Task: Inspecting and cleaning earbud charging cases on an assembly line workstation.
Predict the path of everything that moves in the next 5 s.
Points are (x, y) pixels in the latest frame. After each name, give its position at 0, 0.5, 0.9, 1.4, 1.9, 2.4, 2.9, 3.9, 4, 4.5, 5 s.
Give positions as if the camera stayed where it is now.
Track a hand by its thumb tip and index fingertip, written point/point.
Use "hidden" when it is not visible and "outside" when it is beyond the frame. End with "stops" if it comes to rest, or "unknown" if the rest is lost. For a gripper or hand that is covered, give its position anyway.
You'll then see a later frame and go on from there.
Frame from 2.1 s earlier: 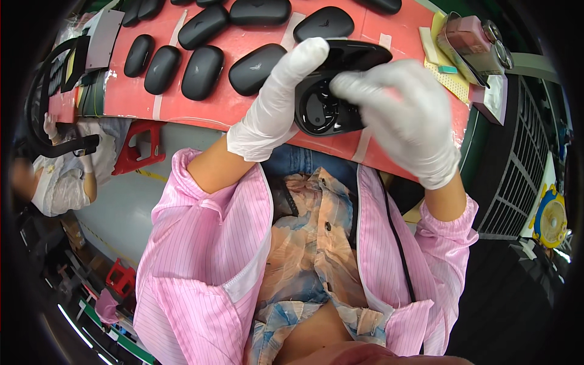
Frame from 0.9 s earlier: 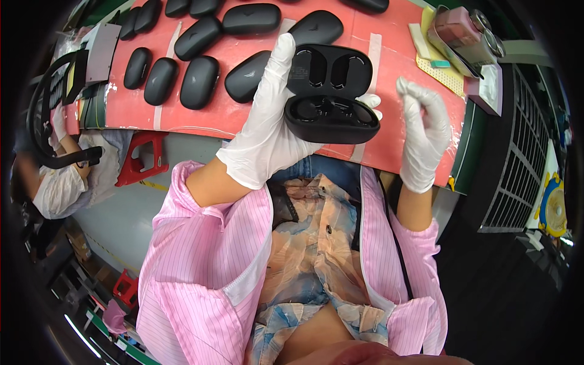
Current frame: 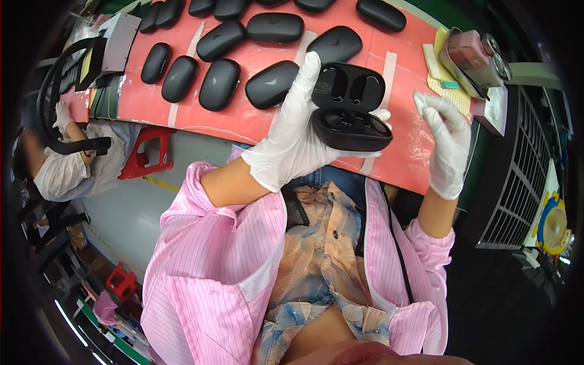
black earbud charging case: (351, 111) (350, 124) (355, 120) (352, 127) (367, 109) (370, 116) (364, 119) (349, 94) (352, 96) (358, 99) (347, 114)
small white cleaning cloth: (419, 99) (389, 100) (367, 120) (388, 100) (397, 94) (401, 106) (377, 117) (330, 139) (345, 145) (352, 151) (372, 60)
left hand: (308, 52)/(368, 83) (337, 93)/(364, 104) (353, 93)/(367, 86) (340, 95)/(365, 111) (360, 122)/(367, 61) (371, 134)/(373, 64) (368, 134)/(362, 62) (321, 62)/(353, 65) (326, 65)/(358, 65) (335, 65)/(364, 62) (330, 62)/(365, 86)
right hand: (425, 109)/(418, 98) (399, 119)/(390, 98) (390, 135)/(375, 118) (398, 123)/(393, 103) (387, 121)/(382, 97) (385, 131)/(379, 111) (387, 117)/(378, 95) (350, 153)/(331, 139) (363, 150)/(348, 136) (365, 154)/(350, 144) (390, 89)/(374, 63)

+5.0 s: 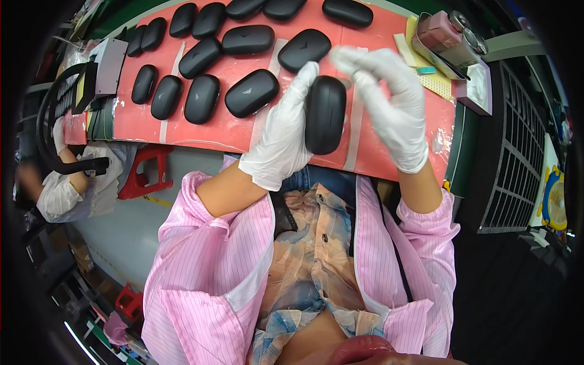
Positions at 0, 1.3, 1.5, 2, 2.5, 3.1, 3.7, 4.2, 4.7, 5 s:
black earbud charging case: (325, 115) (308, 116) (312, 118) (306, 98) (456, 117) stops
black earbud charging case: hidden hidden hidden hidden hidden outside outside outside outside (419, 92)
black earbud charging case: hidden hidden hidden hidden hidden outside outside outside outside (390, 62)
small white cleaning cloth: (342, 59) (317, 166) (350, 75) (364, 118) (358, 115) (350, 112) (350, 112) (350, 112) (350, 112) hidden
left hand: (303, 66)/(340, 85) (296, 56)/(367, 78) (293, 50)/(377, 73) (273, 42)/(354, 44) (357, 123)/(359, 93) (353, 49)/(359, 40) outside outside outside (348, 115)/(375, 75)
right hand: (363, 84)/(343, 61) (346, 159)/(318, 153) (384, 109)/(351, 83) (375, 148)/(378, 120) (448, 125)/(468, 111) (403, 86)/(409, 60) (376, 69)/(370, 52) (374, 75)/(364, 60) (418, 69)/(403, 54) (461, 85)/(453, 63)

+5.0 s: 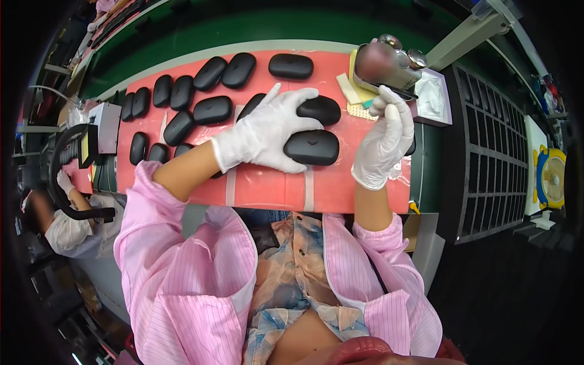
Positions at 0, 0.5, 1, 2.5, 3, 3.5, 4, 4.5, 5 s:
black earbud charging case: (311, 147) (238, 186) (240, 192) (149, 214) (134, 211) (131, 212) (188, 178) (207, 198) (200, 196)
black earbud charging case: (319, 110) (307, 106) stops
small white cleaning cloth: hidden hidden hidden hidden hidden (393, 53) (242, 168) (267, 163) (288, 171)
left hand: (297, 163)/(316, 122) (278, 191)/(280, 142) (281, 205)/(283, 167) (145, 214)/(161, 196) (124, 218)/(135, 204) (127, 218)/(160, 169) (172, 147)/(250, 109) (204, 165)/(262, 131) (197, 174)/(261, 128)
right hand: (391, 110)/(381, 90) (300, 193)/(299, 150) (305, 179)/(315, 148) (315, 162)/(306, 154) (342, 137)/(336, 130) (409, 57)/(403, 49) (289, 160)/(262, 155) (299, 167)/(275, 163) (323, 168)/(297, 160)

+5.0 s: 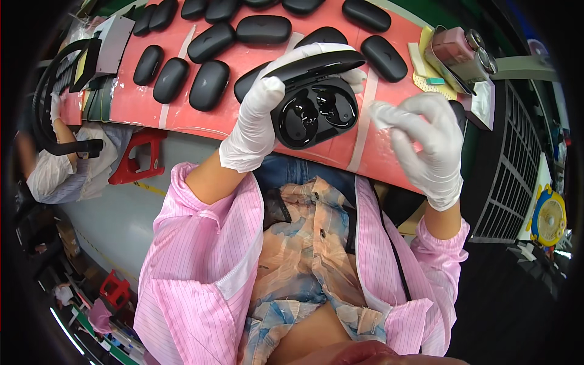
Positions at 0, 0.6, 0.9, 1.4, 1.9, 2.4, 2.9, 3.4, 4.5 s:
black earbud charging case: (315, 102) (331, 113) (326, 112) (188, 173) (128, 136) (152, 174) (258, 88) (273, 94) (297, 97)
small white cleaning cloth: (381, 114) (357, 101) (385, 122) (388, 115) (440, 82) (487, 53) (337, 52) (315, 113) (330, 111)
left hand: (276, 76)/(348, 54) (295, 77)/(349, 67) (285, 102)/(349, 62) (149, 163)/(216, 145) (110, 146)/(113, 132) (115, 166)/(160, 144) (200, 51)/(289, 35) (209, 65)/(300, 36) (250, 69)/(323, 47)
right hand: (399, 125)/(380, 106) (383, 112)/(366, 95) (403, 145)/(396, 125) (390, 120)/(388, 113) (395, 123)/(393, 108) (488, 53)/(489, 47) (368, 66)/(348, 48) (339, 118)/(313, 110) (354, 128)/(335, 114)

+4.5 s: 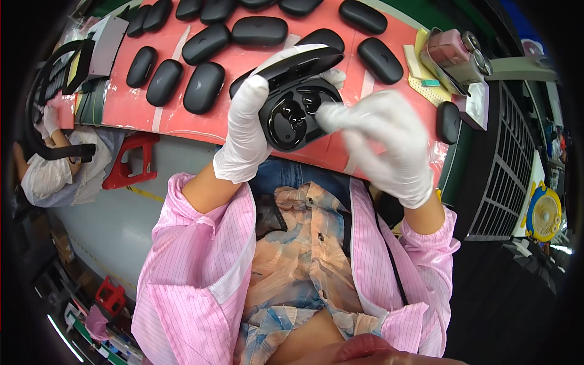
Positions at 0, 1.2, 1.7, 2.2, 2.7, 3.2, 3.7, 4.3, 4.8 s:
black earbud charging case: (298, 102) (304, 103) (309, 102) (311, 102) (321, 110) (314, 133) (319, 133) (320, 132) (313, 136)
small white cleaning cloth: (328, 116) (313, 130) (335, 113) (394, 85) (352, 115) (385, 106) (403, 107) (391, 115) (408, 142)
left hand: (254, 73)/(324, 52) (276, 73)/(335, 52) (250, 76)/(332, 44) (261, 76)/(337, 46) (302, 87)/(343, 64) (285, 118)/(332, 94) (293, 119)/(337, 96) (297, 123)/(341, 98) (290, 127)/(335, 99)
right hand: (352, 133)/(334, 120) (344, 138)/(318, 128) (363, 121)/(353, 109) (397, 99)/(393, 83) (373, 123)/(356, 113) (402, 125)/(406, 109) (408, 114)/(408, 117) (407, 110)/(414, 107) (422, 131)/(422, 128)

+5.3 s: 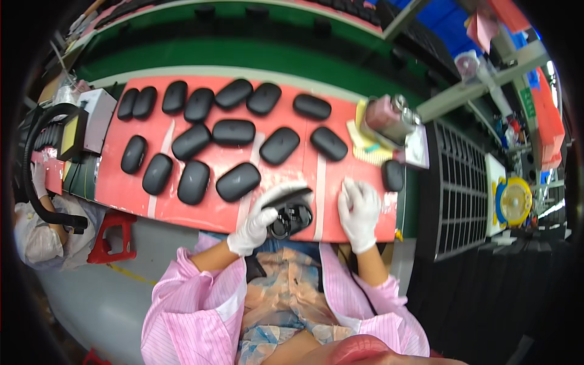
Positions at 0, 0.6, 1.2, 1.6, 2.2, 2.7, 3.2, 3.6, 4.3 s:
black earbud charging case: (289, 215) (292, 213) (152, 241) (105, 208) (138, 242) (220, 176) (272, 194) (272, 191) (277, 198)
small white cleaning cloth: (349, 186) (346, 183) (353, 176) (356, 182) (416, 104) (404, 103) (298, 193) (300, 229) (303, 201)
left hand: (274, 213)/(302, 186) (281, 216)/(304, 185) (122, 234)/(149, 218) (91, 218)/(93, 212) (113, 232)/(136, 225) (151, 166)/(216, 131) (246, 172)/(284, 145) (248, 183)/(282, 143) (257, 178)/(293, 155)
right hand: (344, 195)/(349, 183) (348, 191)/(347, 180) (356, 182)/(354, 174) (350, 186)/(347, 174) (413, 113)/(411, 105) (404, 115)/(399, 108) (311, 194)/(300, 191) (316, 222)/(307, 223) (318, 203)/(304, 199)

